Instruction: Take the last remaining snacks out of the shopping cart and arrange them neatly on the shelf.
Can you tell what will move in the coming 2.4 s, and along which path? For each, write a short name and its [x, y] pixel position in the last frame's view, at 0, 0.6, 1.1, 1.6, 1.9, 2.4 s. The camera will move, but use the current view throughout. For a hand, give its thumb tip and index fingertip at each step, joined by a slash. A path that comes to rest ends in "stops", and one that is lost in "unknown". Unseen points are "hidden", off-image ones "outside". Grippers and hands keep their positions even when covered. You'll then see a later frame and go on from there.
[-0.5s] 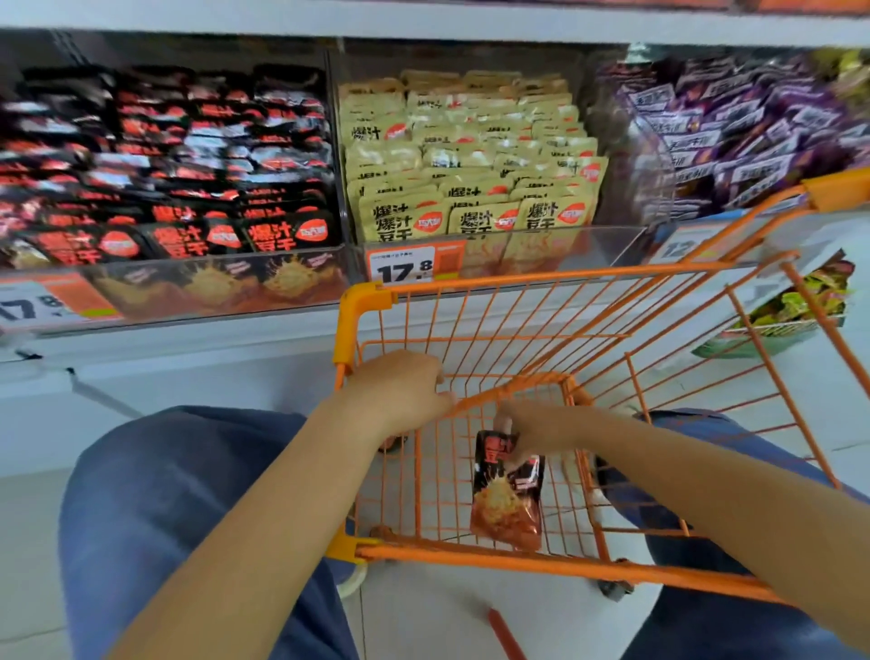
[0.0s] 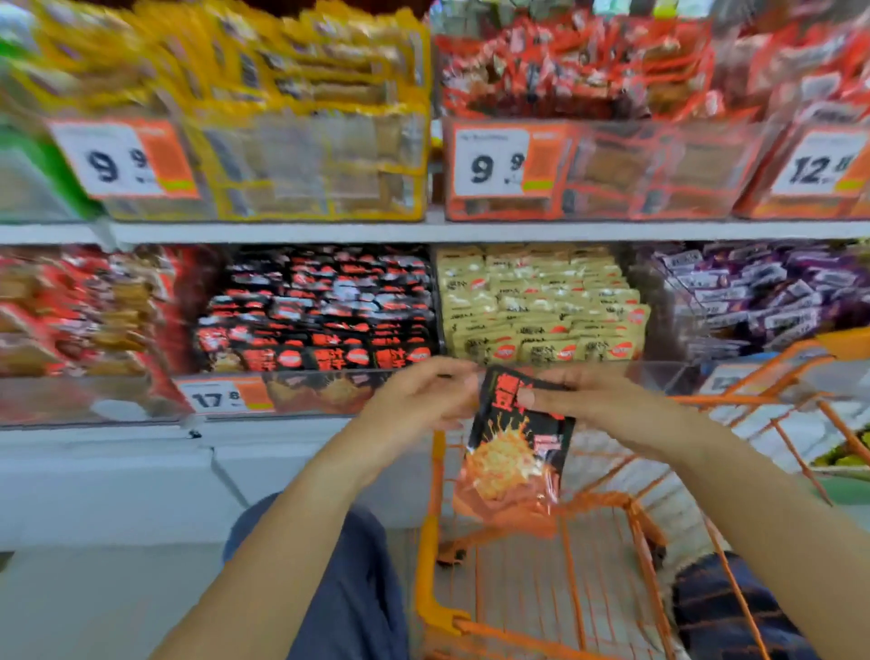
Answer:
black and orange snack packet: [514, 449] [179, 310] [205, 321] [229, 355] hidden hidden
left hand: [480, 383]/[483, 370] [160, 296]/[152, 280] [187, 291]/[178, 267] [233, 348]/[211, 321] [247, 339]/[236, 305] [302, 363]/[277, 314]
right hand: [519, 400]/[502, 403] [324, 347]/[336, 316] [342, 361]/[349, 336] [344, 358]/[350, 332] [325, 374]/[350, 334] [334, 374]/[356, 326]

